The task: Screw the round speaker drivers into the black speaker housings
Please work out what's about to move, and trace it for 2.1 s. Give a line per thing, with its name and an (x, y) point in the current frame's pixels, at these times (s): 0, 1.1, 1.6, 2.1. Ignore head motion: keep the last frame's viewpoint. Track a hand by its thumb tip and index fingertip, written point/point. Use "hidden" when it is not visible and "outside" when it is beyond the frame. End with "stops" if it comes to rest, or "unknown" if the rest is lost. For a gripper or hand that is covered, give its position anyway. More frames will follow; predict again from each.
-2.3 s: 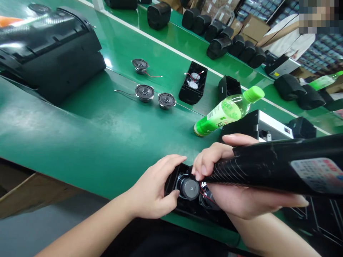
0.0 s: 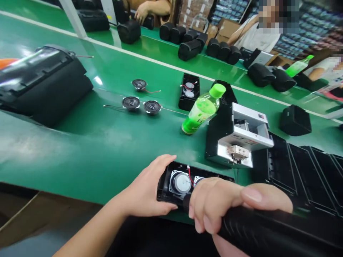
black electric screwdriver: (268, 227) hidden (187, 214) hidden
left hand: (173, 207)/(175, 157) (174, 222)/(177, 158) (166, 218)/(172, 157) (168, 205)/(179, 153)

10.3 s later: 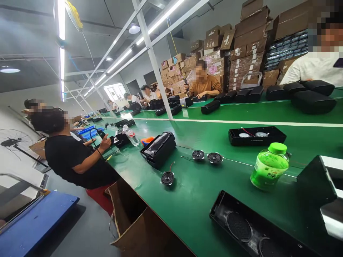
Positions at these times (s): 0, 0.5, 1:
black speaker housing: (257, 232) (257, 232) (266, 252)

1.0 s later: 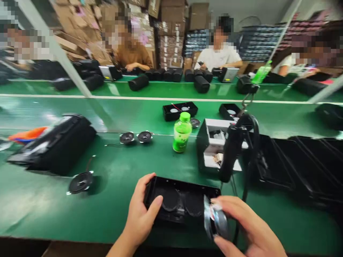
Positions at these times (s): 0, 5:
black speaker housing: (182, 202) (189, 206)
round speaker driver: (215, 220) (194, 206)
round speaker driver: (81, 183) (137, 190)
left hand: (158, 195)/(153, 176) (133, 198)/(134, 178)
right hand: (220, 227)/(214, 204) (244, 208)/(243, 200)

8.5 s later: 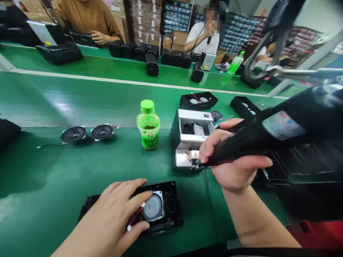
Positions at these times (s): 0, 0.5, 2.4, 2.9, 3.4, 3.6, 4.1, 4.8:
black electric screwdriver: (268, 132) (258, 183) hidden hidden (181, 193) (267, 197) (291, 137) (237, 252)
black speaker housing: (137, 212) (138, 213) (145, 204) (147, 201) (147, 206) (136, 215) (141, 214) (148, 212)
left hand: (141, 216)/(151, 194) (142, 216)/(154, 200) (155, 229)/(153, 205) (152, 224)/(151, 205) (155, 228)/(152, 203) (150, 221)/(153, 201) (147, 214)/(160, 196) (157, 218)/(160, 202)
right hand: (269, 158)/(221, 129) (315, 174)/(272, 136) unknown

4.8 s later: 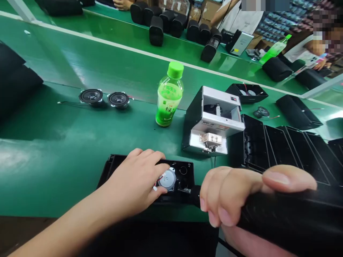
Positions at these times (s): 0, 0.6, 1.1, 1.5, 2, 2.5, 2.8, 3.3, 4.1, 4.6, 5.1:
black electric screwdriver: (284, 218) (246, 204) (244, 256) (297, 191) outside (276, 167) (218, 137) (192, 138) (191, 142) hidden outside
black speaker housing: (153, 180) (155, 179) (154, 181) (148, 180) (159, 181) (156, 181) (155, 184) (155, 183) (155, 182) (153, 180) (165, 182)
left hand: (162, 186)/(166, 174) (166, 188)/(165, 175) (164, 191)/(165, 177) (157, 186)/(165, 174) (165, 197)/(171, 163) (134, 205)/(126, 153) (134, 208)/(127, 153) unknown

